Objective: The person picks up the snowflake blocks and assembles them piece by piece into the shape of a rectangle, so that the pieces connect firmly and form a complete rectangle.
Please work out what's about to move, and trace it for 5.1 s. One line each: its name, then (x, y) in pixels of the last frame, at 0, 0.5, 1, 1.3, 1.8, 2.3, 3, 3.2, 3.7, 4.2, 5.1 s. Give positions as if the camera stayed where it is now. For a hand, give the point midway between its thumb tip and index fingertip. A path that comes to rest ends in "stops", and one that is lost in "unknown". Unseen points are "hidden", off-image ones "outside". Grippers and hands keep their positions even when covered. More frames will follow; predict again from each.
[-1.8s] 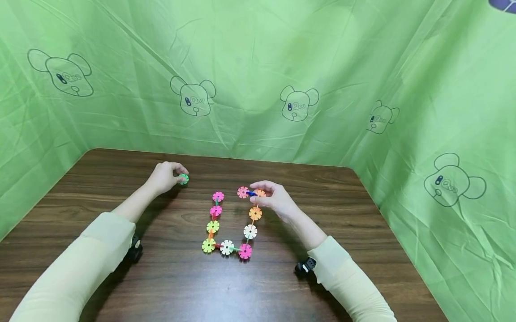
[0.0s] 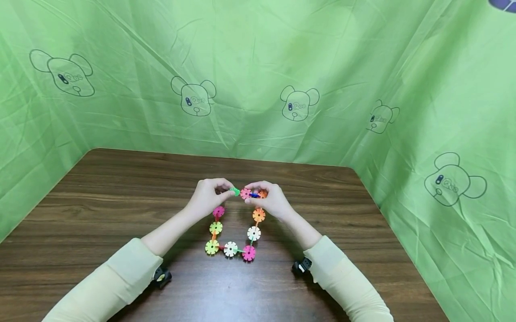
green snowflake block: (235, 191) (235, 192) (236, 191) (235, 191) (237, 192) (236, 190) (234, 187) (234, 187) (236, 190) (237, 190) (244, 187)
left hand: (233, 193) (234, 194) (235, 193) (228, 190) (215, 195) (217, 196) (222, 183) (223, 183) (224, 185) (227, 186) (222, 188)

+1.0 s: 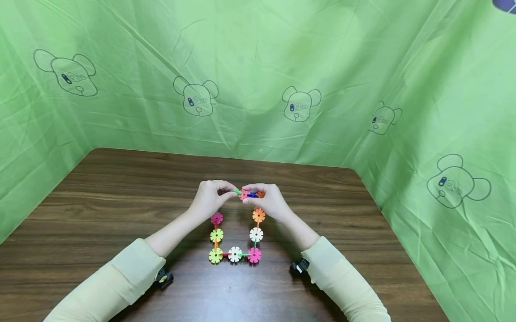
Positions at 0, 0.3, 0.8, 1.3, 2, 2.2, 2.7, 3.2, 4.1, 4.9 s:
green snowflake block: (237, 191) (237, 192) (238, 192) (237, 190) (236, 187) (236, 188) (237, 190) (239, 190) (246, 187) (257, 178)
multicolored snowflake block frame: (237, 225) (238, 225) (239, 225) (241, 225) (238, 216) (238, 217) (240, 218) (241, 219) (244, 215) (246, 204)
left hand: (236, 193) (229, 190) (216, 196) (219, 196) (223, 183) (225, 183) (226, 185) (228, 186) (224, 188) (213, 211)
right hand: (240, 196) (243, 195) (244, 196) (243, 194) (240, 190) (240, 191) (239, 190) (241, 190) (248, 187) (259, 180)

